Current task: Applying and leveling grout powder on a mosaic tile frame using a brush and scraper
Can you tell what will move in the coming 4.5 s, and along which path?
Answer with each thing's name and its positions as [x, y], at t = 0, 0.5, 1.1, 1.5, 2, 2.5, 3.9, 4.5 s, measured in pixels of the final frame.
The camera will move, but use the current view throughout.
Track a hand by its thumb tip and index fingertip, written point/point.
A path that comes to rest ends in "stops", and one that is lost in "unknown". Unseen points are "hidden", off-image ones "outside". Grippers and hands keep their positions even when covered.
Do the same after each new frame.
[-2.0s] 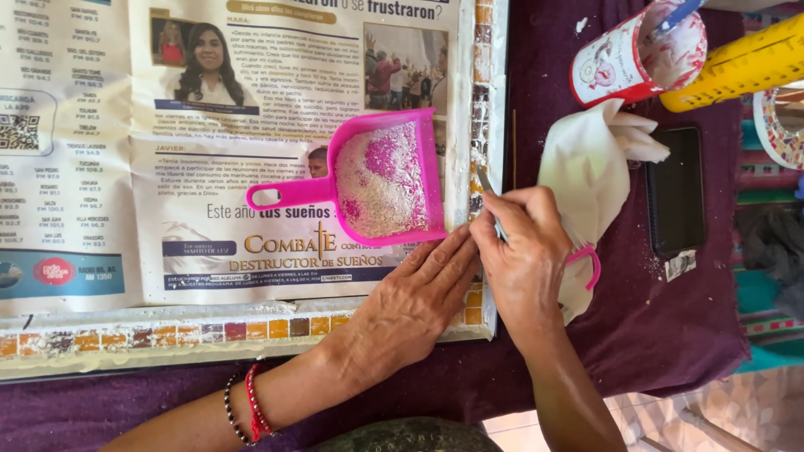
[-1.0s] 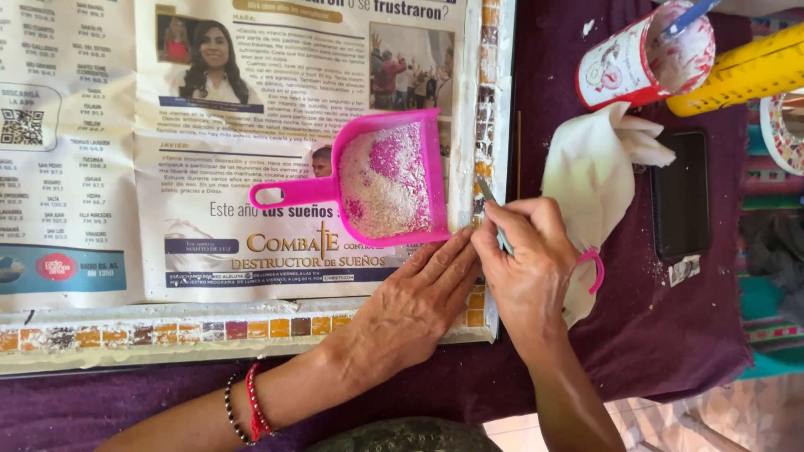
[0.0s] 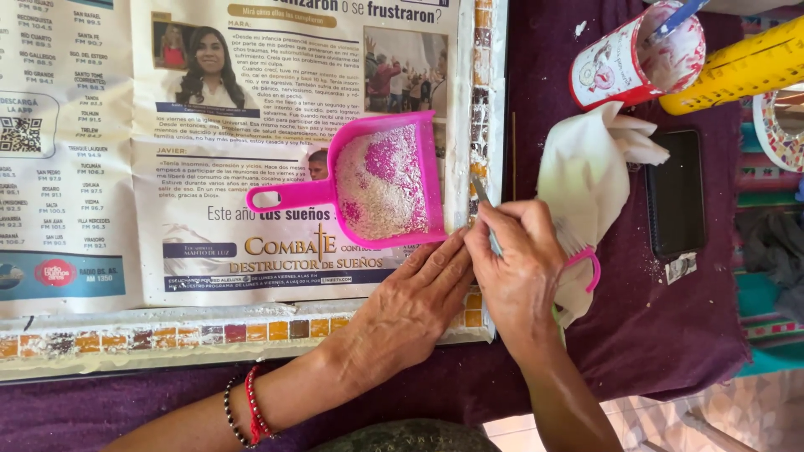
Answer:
small metal scraper: [482, 193] [488, 185] [488, 190] [490, 183] [496, 166] [487, 188] [491, 164] [487, 179]
right hand: [485, 213]/[481, 203] [492, 203]/[486, 193] [494, 212]/[485, 200] [492, 202]/[487, 192] [501, 187]/[498, 178] [492, 203]/[489, 195] [497, 186]/[490, 176] [497, 204]/[485, 192]

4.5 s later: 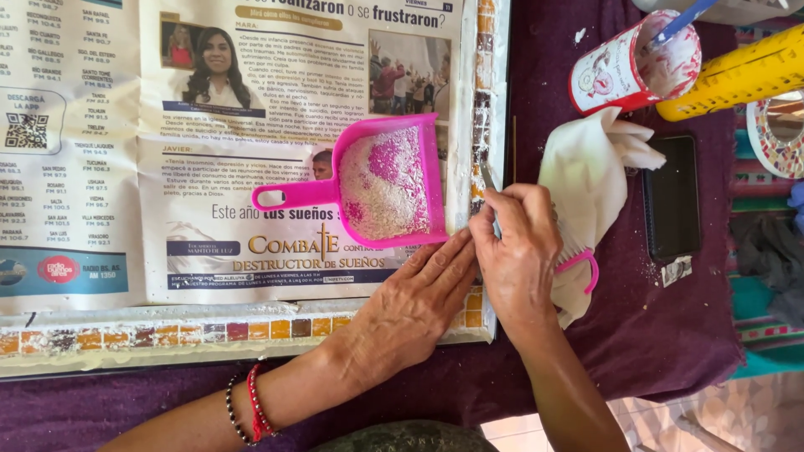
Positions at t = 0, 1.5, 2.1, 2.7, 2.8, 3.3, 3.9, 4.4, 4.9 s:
small metal scraper: [487, 181] [485, 183] [486, 166] [488, 172] [491, 165] [489, 147] [489, 148] [493, 159] [487, 158]
right hand: [497, 205]/[486, 193] [490, 203]/[483, 193] [490, 187]/[483, 177] [490, 192]/[490, 186] [497, 191]/[492, 181] [492, 170]/[489, 163] [493, 172]/[489, 163] [501, 184]/[494, 173] [493, 179]/[484, 171]

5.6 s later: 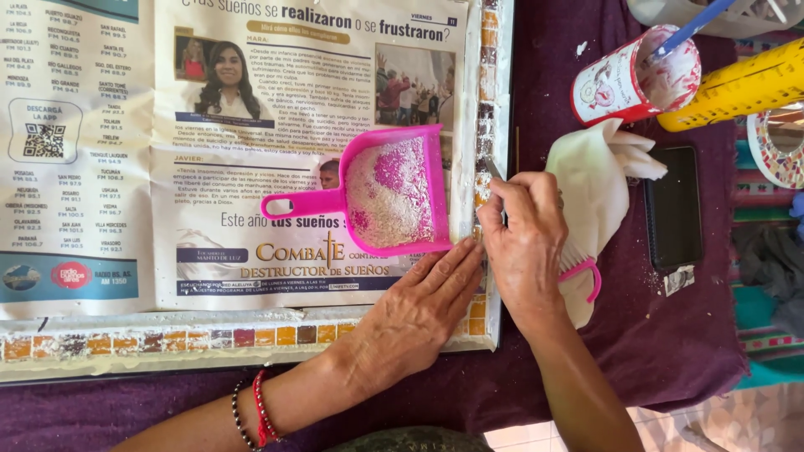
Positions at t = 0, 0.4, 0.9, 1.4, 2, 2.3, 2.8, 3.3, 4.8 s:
small metal scraper: [494, 172] [494, 171] [493, 169] [493, 158] [489, 162] [491, 167] [486, 144] [492, 153] [492, 133]
right hand: [504, 192]/[491, 184] [503, 191]/[492, 183] [503, 189]/[492, 181] [501, 179]/[491, 170] [497, 179]/[486, 173] [497, 188]/[490, 180] [492, 164]/[485, 155] [499, 173]/[493, 166] [502, 161]/[491, 144]

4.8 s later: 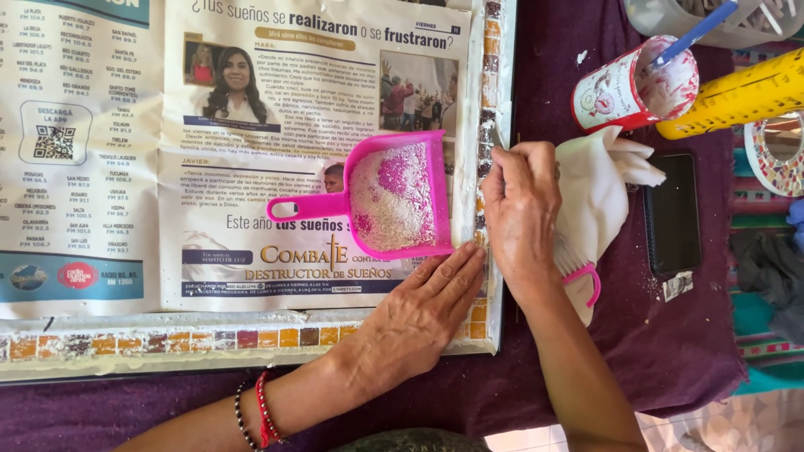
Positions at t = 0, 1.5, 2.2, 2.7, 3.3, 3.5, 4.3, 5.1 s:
small metal scraper: [495, 139] [497, 139] [494, 140] [490, 152] [488, 160] [486, 165] [490, 203] [489, 195]
right hand: [504, 167]/[493, 151] [507, 163]/[496, 151] [501, 163]/[493, 151] [496, 171]/[489, 162] [493, 175]/[489, 165] [496, 180]/[489, 170] [498, 224]/[489, 209] [491, 219]/[487, 205]

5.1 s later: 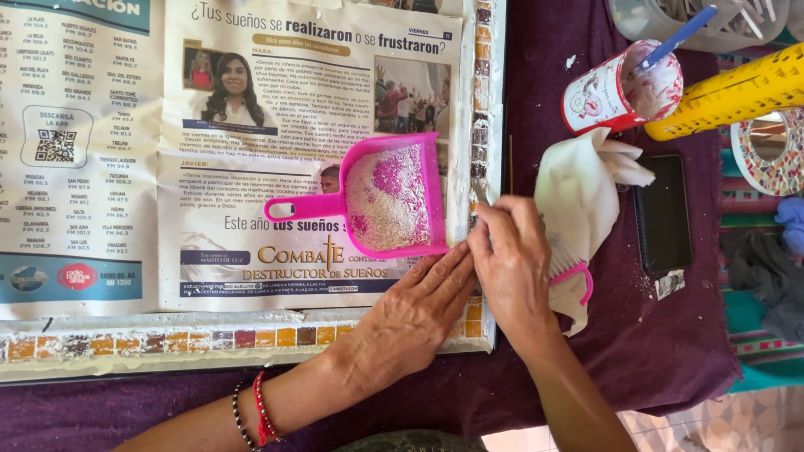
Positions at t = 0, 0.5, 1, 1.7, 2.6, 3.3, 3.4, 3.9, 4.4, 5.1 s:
small metal scraper: [481, 196] [491, 182] [492, 167] [489, 162] [493, 123] [491, 115] [491, 110] [489, 95] [492, 116] [491, 103]
right hand: [484, 219]/[479, 205] [492, 210]/[489, 199] [493, 192]/[490, 180] [495, 187]/[487, 174] [499, 142]/[495, 133] [502, 138]/[492, 127] [502, 134]/[492, 124] [500, 118]/[490, 105] [507, 138]/[496, 129] [503, 122]/[494, 114]

